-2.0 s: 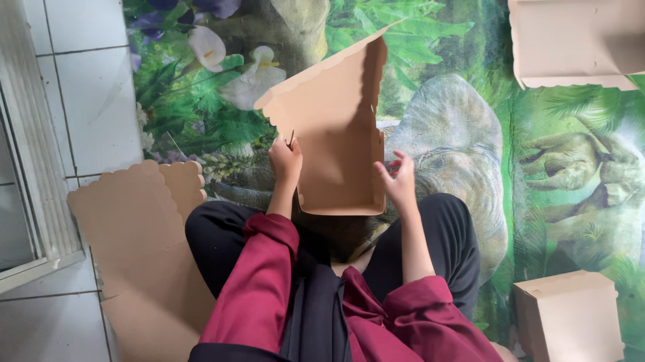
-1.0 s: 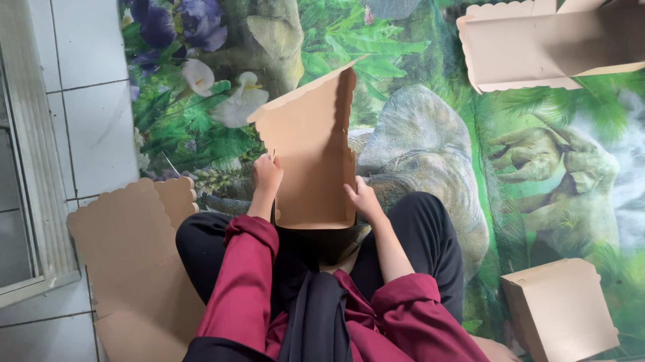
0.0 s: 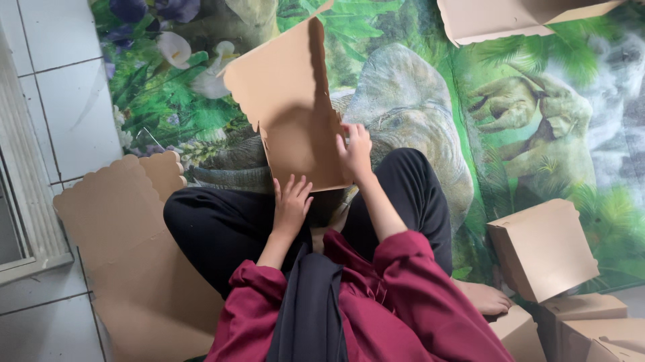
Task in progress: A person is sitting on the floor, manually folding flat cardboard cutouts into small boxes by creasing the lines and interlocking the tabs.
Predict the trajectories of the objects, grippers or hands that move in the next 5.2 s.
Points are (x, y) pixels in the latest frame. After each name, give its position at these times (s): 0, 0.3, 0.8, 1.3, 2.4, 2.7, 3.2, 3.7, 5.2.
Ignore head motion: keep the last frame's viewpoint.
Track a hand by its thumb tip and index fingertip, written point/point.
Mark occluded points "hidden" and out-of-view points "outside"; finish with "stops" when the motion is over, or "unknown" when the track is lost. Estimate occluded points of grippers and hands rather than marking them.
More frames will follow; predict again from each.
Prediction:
brown cardboard box with scalloped lid: (294, 111) (296, 116) (295, 116) (297, 113) (295, 123) (297, 128) stops
left hand: (313, 198)/(311, 184) (308, 194)/(310, 187) (309, 192)/(311, 186) (330, 121)/(323, 123) (325, 121)/(323, 118) (331, 128)/(328, 126) stops
right hand: (336, 138)/(341, 127) (334, 107)/(338, 100) (332, 123)/(334, 123) (332, 124)/(339, 128) (343, 118)/(344, 114) (344, 119)/(345, 119) (334, 125)/(342, 121) (332, 128)/(339, 125) (333, 131)/(339, 131)

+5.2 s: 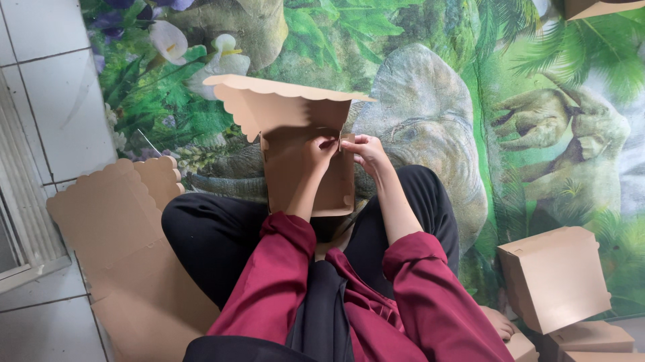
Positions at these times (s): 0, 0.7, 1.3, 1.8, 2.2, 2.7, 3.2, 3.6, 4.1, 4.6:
brown cardboard box with scalloped lid: (297, 139) (296, 145) (292, 148) (294, 158) stops

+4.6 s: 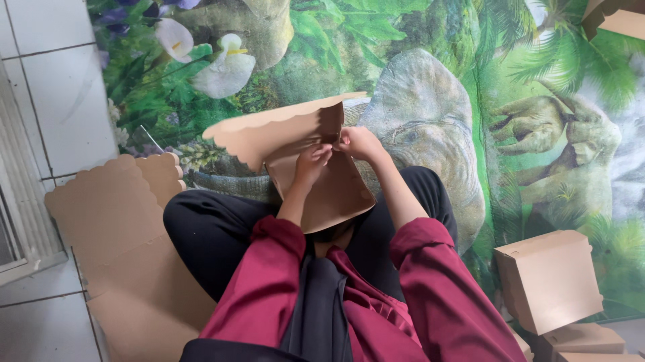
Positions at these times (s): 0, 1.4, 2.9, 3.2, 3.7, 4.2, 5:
brown cardboard box with scalloped lid: (297, 153) (316, 126) (310, 129) (313, 122) (305, 162) (308, 168) (313, 144)
left hand: (331, 150)/(327, 145) (194, 227)/(195, 219) (193, 224)/(196, 216) (194, 225)/(197, 217) (199, 207)/(195, 201) (266, 178)/(250, 170) (312, 183)/(306, 178)
right hand: (335, 148)/(343, 144) (340, 134)/(353, 136) (331, 122)/(341, 111) (350, 121)/(346, 125) (351, 142)/(340, 128) (361, 139)/(341, 127) (331, 211)/(336, 196)

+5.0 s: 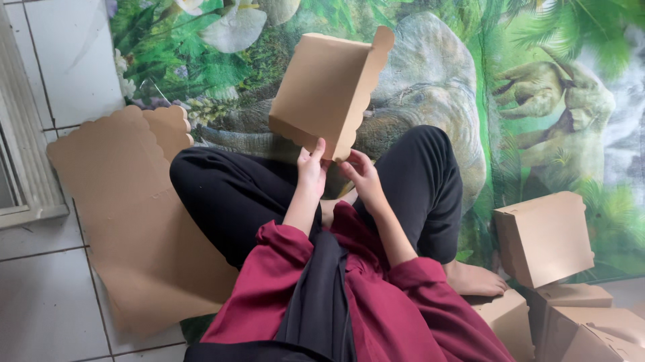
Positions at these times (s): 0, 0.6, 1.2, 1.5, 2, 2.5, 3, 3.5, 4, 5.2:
left hand: (325, 132)/(318, 132) (335, 158)/(328, 159) (329, 159)/(328, 151) (319, 153)/(323, 149) (324, 155)/(322, 152) (323, 156)/(321, 156) (325, 156)/(323, 158) (333, 167)/(320, 157) (341, 152)/(339, 153) (339, 170)/(323, 166)
right hand: (343, 163)/(348, 150) (343, 156)/(352, 157) (343, 149)/(345, 150) (341, 148)/(344, 148) (334, 150)/(337, 148) (328, 156)/(334, 156) (336, 154)/(336, 151) (336, 154)/(343, 149) (346, 156)/(349, 155) (351, 158)/(353, 155)

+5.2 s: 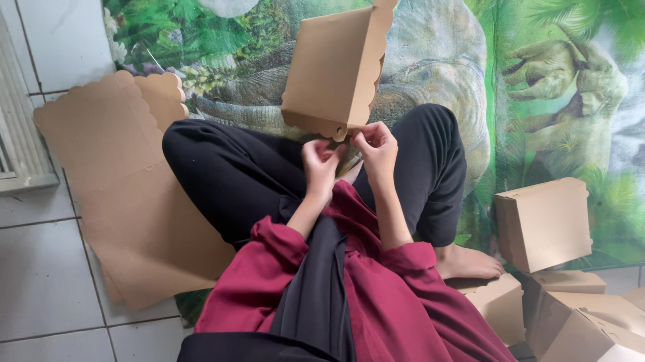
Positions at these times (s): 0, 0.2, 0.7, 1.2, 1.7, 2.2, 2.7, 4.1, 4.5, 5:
brown cardboard box with scalloped lid: (335, 72) (335, 70) (338, 67) (339, 70) (339, 70) (339, 74) (341, 77) (345, 80) stops
left hand: (343, 147)/(325, 142) (345, 152)/(329, 135) (333, 131)/(329, 130) (332, 129)/(328, 132) (331, 130)/(327, 134) (329, 134)/(324, 132) (334, 137)/(326, 136) (330, 138)/(326, 136) (329, 138)/(320, 135) (335, 135)/(332, 132)
right hand: (356, 134)/(358, 131) (354, 134)/(357, 130) (341, 130)/(346, 129) (336, 132)/(341, 129) (334, 133)/(339, 131) (341, 131)/(340, 130) (332, 131)/(338, 134) (334, 139)/(341, 140) stops

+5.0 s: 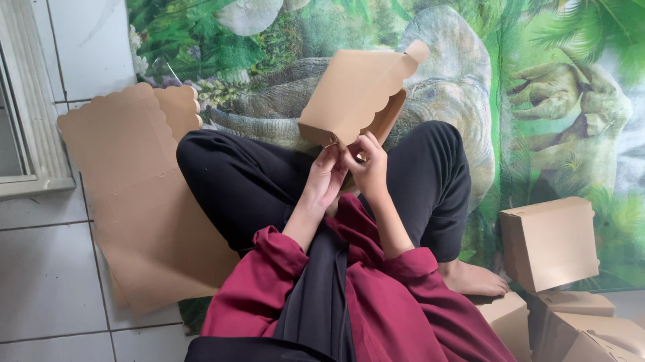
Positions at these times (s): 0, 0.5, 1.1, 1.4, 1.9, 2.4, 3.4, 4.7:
brown cardboard box with scalloped lid: (355, 99) (358, 102) (352, 101) (350, 100) (347, 96) (352, 95) (339, 80) (324, 107)
left hand: (341, 147)/(338, 143) (339, 141)/(339, 133) (326, 141)/(332, 136) (337, 136)/(333, 133) (338, 132)/(331, 133) (351, 132)/(344, 133) (340, 116)/(336, 117) (267, 126)/(271, 121)
right hand: (344, 149)/(350, 151) (342, 148)/(347, 153) (342, 144)/(347, 149) (339, 143)/(341, 140) (344, 144)/(348, 147) (342, 134)/(352, 130) (338, 125)/(350, 114) (387, 130)/(380, 127)

